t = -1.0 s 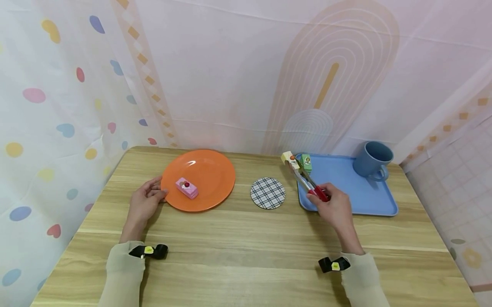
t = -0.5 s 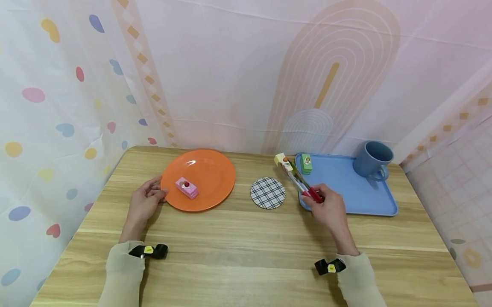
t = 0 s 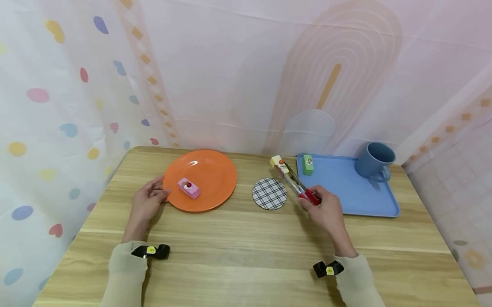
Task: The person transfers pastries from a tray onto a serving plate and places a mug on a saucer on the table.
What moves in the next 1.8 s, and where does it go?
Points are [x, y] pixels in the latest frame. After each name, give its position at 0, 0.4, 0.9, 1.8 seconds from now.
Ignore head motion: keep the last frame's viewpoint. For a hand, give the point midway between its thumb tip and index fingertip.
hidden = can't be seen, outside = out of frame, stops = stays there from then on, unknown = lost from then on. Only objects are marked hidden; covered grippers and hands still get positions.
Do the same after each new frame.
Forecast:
metal tongs with red handles: [299, 186] [294, 185] [287, 185] [276, 185]
yellow cake slice: [279, 165] [275, 164] [267, 165] [255, 166]
right hand: [290, 195] [287, 194] [280, 194] [269, 194]

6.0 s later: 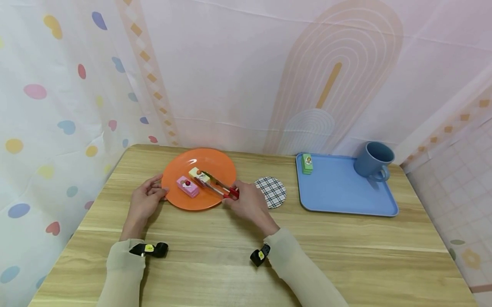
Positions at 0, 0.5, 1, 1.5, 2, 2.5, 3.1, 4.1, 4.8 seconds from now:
metal tongs with red handles: [219, 187] [219, 187] [221, 187] [225, 187] [230, 189] [239, 188] [249, 185] [268, 182] [281, 178]
right hand: [216, 197] [215, 197] [218, 197] [221, 197] [226, 198] [234, 198] [244, 195] [261, 190] [273, 186]

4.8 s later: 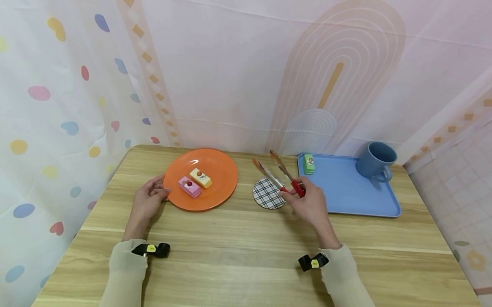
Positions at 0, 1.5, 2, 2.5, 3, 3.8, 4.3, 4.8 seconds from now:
metal tongs with red handles: [283, 178] [312, 174] [318, 175] [320, 179] [320, 180] [320, 180] [319, 179] [315, 178]
right hand: [274, 186] [303, 181] [309, 182] [311, 186] [311, 188] [312, 189] [310, 188] [306, 188]

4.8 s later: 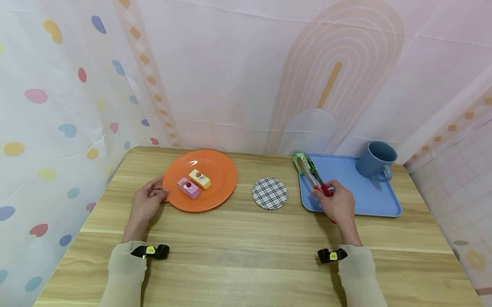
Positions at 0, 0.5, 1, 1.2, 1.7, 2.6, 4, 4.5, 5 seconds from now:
metal tongs with red handles: [315, 178] [311, 179] [303, 181] [299, 182] [292, 183] [280, 186] [259, 186] [251, 185] [247, 183]
green cake slice: [301, 163] [297, 164] [288, 165] [282, 166] [275, 167] [262, 169] [239, 172] [232, 172] [229, 171]
right hand: [306, 188] [302, 188] [294, 190] [289, 190] [283, 192] [271, 196] [252, 198] [246, 197] [242, 195]

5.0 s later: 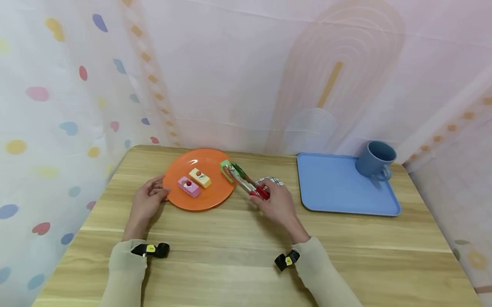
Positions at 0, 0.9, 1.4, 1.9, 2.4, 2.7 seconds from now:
metal tongs with red handles: [248, 182] [237, 178] [231, 177] stops
green cake slice: [229, 170] [219, 167] [214, 166] [211, 168] stops
right hand: [242, 194] [233, 188] [227, 188] stops

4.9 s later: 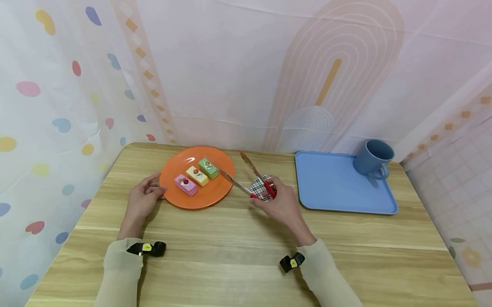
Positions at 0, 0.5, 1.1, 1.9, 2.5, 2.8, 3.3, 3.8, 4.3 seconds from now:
metal tongs with red handles: [251, 182] [260, 183] [273, 184] [289, 185] [302, 186] [307, 187] [316, 189] [324, 191] [332, 194]
right hand: [246, 191] [253, 192] [265, 192] [281, 194] [293, 195] [298, 195] [305, 196] [314, 197] [322, 200]

